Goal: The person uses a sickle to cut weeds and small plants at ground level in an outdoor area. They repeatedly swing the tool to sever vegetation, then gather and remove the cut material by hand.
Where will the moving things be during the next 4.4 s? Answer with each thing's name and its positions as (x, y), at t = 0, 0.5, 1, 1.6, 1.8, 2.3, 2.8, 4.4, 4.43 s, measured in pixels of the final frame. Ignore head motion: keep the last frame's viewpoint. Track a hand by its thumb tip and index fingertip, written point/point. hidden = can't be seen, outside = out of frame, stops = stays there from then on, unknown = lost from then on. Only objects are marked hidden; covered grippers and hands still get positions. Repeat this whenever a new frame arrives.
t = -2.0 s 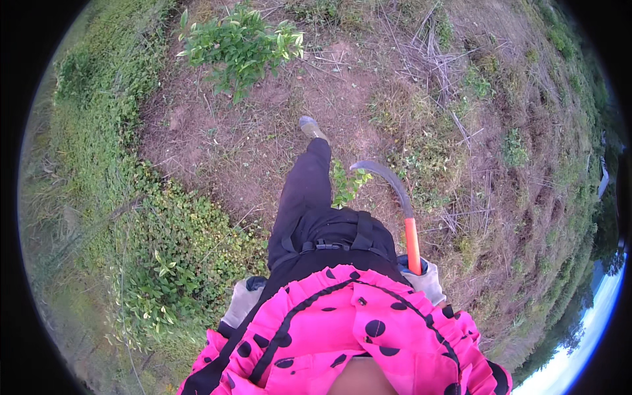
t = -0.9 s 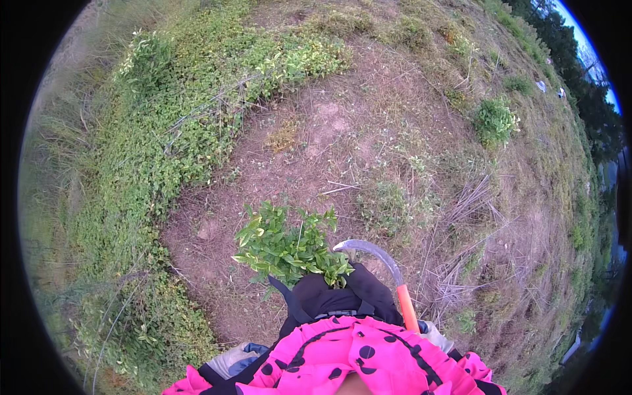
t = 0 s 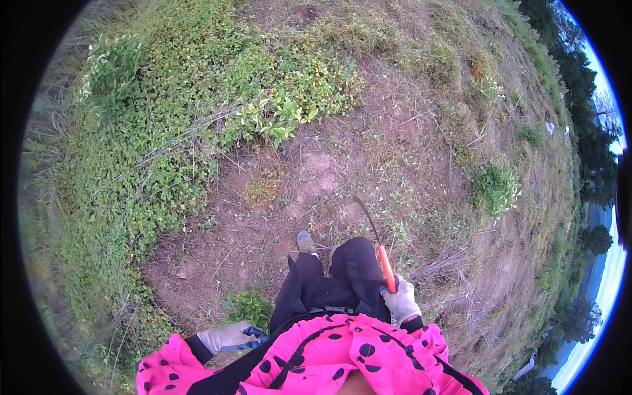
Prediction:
sickle with orange handle: (380, 246) (392, 134) (367, 53) (433, 48) (407, 31) (385, 36) (340, 9) (299, 9) (298, 9)
clump of dry cut weeds: hidden (361, 30) (361, 30) (410, 46) (416, 44) hidden hidden hidden hidden
left hand: (259, 339)/(266, 340) (326, 160)/(328, 160) (364, 90)/(365, 92) (365, 58)/(370, 63) (376, 47)/(381, 52) (406, 29)/(407, 34) (388, 15)/(389, 17) (336, 16)/(331, 20) (335, 16)/(330, 20)
right hand: (381, 288)/(390, 283) (410, 158)/(411, 151) (389, 60)/(384, 55) (439, 46)/(443, 49) (419, 32)/(419, 30) (402, 38)/(402, 38) (357, 12)/(358, 12) (304, 7)/(297, 9) (304, 7)/(297, 8)

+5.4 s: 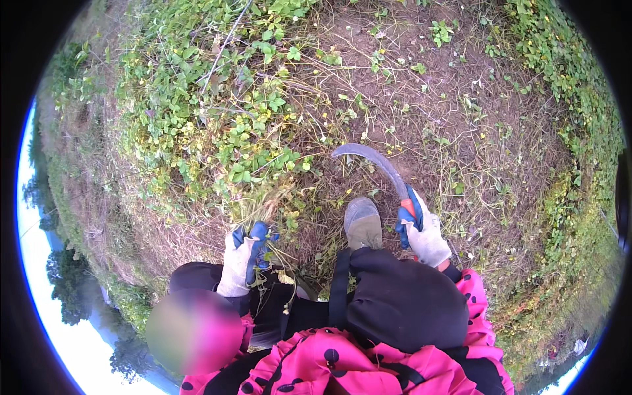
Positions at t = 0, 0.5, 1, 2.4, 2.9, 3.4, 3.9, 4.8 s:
sickle with orange handle: (405, 199) (359, 183) (385, 176) (343, 80) (363, 143) (308, 81) (306, 99) (343, 139)
bunch of leafy weed vines: (257, 212) (267, 151) (132, 176) hidden hidden hidden hidden hidden
bunch of stringy weed stems: hidden hidden hidden (283, 52) (265, 77) (223, 112) (239, 90) (210, 137)
left hand: (282, 239)/(282, 234) (288, 164)/(290, 143) (126, 168)/(126, 164) (278, 64)/(308, 36) (254, 88)/(256, 76) (213, 121)/(211, 90) (236, 96)/(236, 90) (209, 159)/(188, 113)
right hand: (405, 218)/(409, 189) (363, 201)/(364, 168) (383, 198)/(389, 166) (346, 132)/(360, 102) (370, 197)/(380, 168) (330, 136)/(332, 106) (339, 154)/(339, 125) (363, 191)/(364, 163)

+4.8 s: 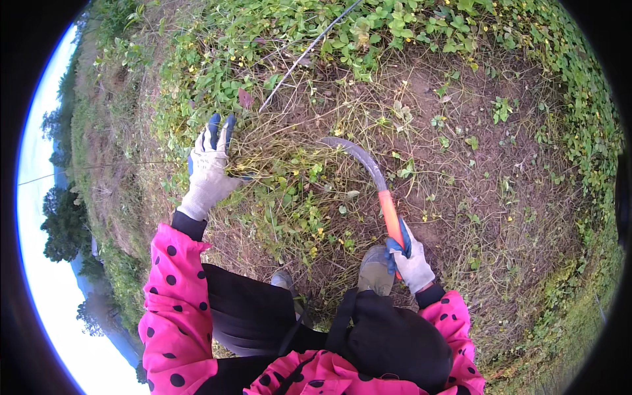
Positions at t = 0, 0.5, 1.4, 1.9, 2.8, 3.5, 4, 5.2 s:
sickle with orange handle: (384, 192) (346, 172) (343, 167) (396, 221) (404, 193) (366, 243) (318, 204) (338, 170)
bunch of stringy weed stems: (257, 158) (291, 176) (251, 147) (217, 175) (194, 226) stops
left hand: (247, 175)/(237, 122) (282, 182)/(284, 171) (258, 144)/(275, 123) (209, 183)/(214, 162) (299, 204)/(311, 180) (239, 263)/(244, 241) (244, 223)/(273, 210) (250, 197)/(253, 160)
right hand: (389, 247)/(397, 219) (376, 220)/(378, 191) (361, 210)/(365, 179) (411, 263)/(415, 236) (402, 270)/(421, 237) (337, 293)/(357, 275) (342, 218)/(352, 181) (345, 216)/(350, 191)

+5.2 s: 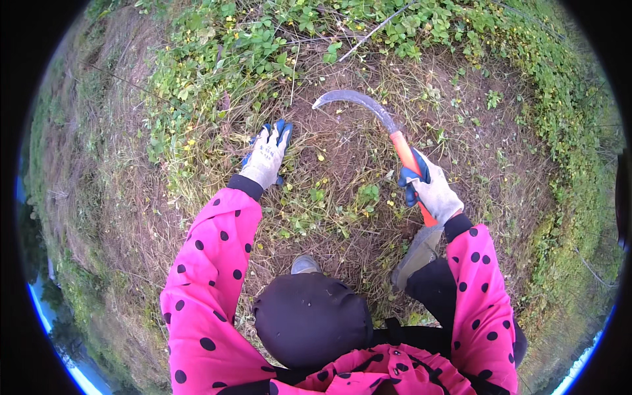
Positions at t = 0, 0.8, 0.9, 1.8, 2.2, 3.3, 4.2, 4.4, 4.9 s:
sickle with orange handle: (395, 133) (341, 149) (352, 191) (311, 186) (300, 174) (480, 98) (503, 20) (503, 25) (491, 12)
long dry branched stalks: (380, 27) (380, 27) (380, 27) (380, 27) (380, 27) (380, 27) (380, 27) (380, 27) outside
bunch of stringy weed stems: (242, 143) (274, 92) (266, 112) (232, 131) (227, 122) (158, 144) hidden hidden hidden
left hand: (271, 172)/(284, 128) (284, 124)/(299, 100) (278, 124)/(283, 106) (246, 162)/(268, 140) (241, 142)/(256, 124) (134, 147)/(128, 139) (302, 7)/outside (386, 39)/(377, 2) (392, 43)/(393, 11)
right hand: (403, 175)/(402, 154) (341, 189)/(354, 167) (349, 220)/(361, 198) (314, 223)/(325, 202) (307, 213)/(318, 191) (487, 141)/(491, 119) (478, 58)/(485, 48) (472, 47)/(471, 46) (470, 37)/(459, 31)

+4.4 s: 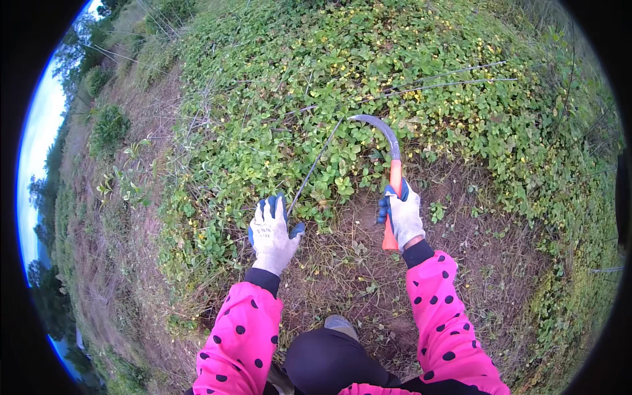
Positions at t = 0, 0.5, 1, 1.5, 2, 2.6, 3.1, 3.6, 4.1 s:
sickle with orange handle: (396, 160) (386, 142) (399, 205) (398, 206) (391, 227) stops
long dry branched stalks: (336, 128) (361, 117) (374, 162) (371, 182) (371, 174) (333, 265) (306, 211) (219, 227) (252, 236)
left hand: (298, 228)/(279, 198) (307, 225)/(299, 194) (383, 180)/(358, 137) (369, 179)/(361, 175) (365, 202)/(355, 194) (310, 277)/(322, 257) (303, 220)/(303, 208) (237, 214)/(247, 212) (262, 223)/(269, 228)
right hand: (388, 184)/(390, 180) (391, 163)/(380, 160) (398, 239)/(382, 228) (389, 247)/(389, 235) (386, 154)/(376, 152) (349, 272)/(343, 277) (315, 269)/(311, 275) (376, 132)/(395, 124) (384, 133)/(371, 138)

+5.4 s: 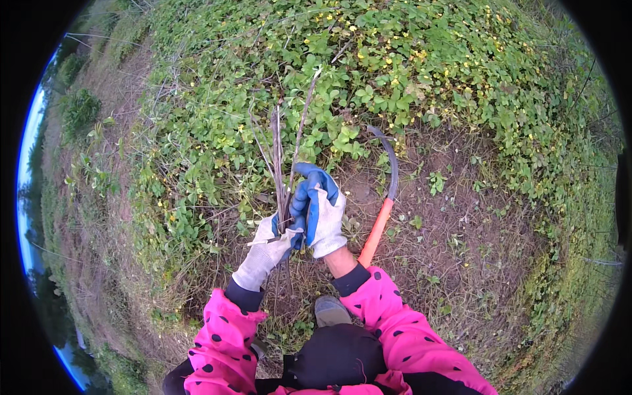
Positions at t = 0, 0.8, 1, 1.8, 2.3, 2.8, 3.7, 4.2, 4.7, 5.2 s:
sickle with orange handle: (389, 199) (419, 196) (460, 216) (399, 135) (402, 156) (369, 114) (391, 168) (370, 189) (377, 199) (340, 160)
bunch of leafy weed vines: hidden (343, 147) (343, 147) (355, 120) (299, 154) (329, 120) (270, 196) (311, 153) (254, 153) (281, 124)
left hand: (300, 228)/(301, 216) (281, 264)/(289, 238) (398, 207)/(419, 185) (359, 136)/(359, 129) (293, 168)/(288, 145) (322, 129)/(321, 122) (257, 225)/(250, 193) (310, 178)/(318, 160) (250, 157)/(250, 154) (284, 143)/(289, 136)
right hand: (310, 187)/(304, 174) (400, 242)/(404, 226) (431, 263)/(445, 242) (404, 183)/(416, 159) (397, 205)/(412, 180) (377, 155)/(386, 135) (392, 223)/(401, 197) (364, 237)/(379, 215) (371, 258)/(384, 230) (341, 210)/(355, 188)

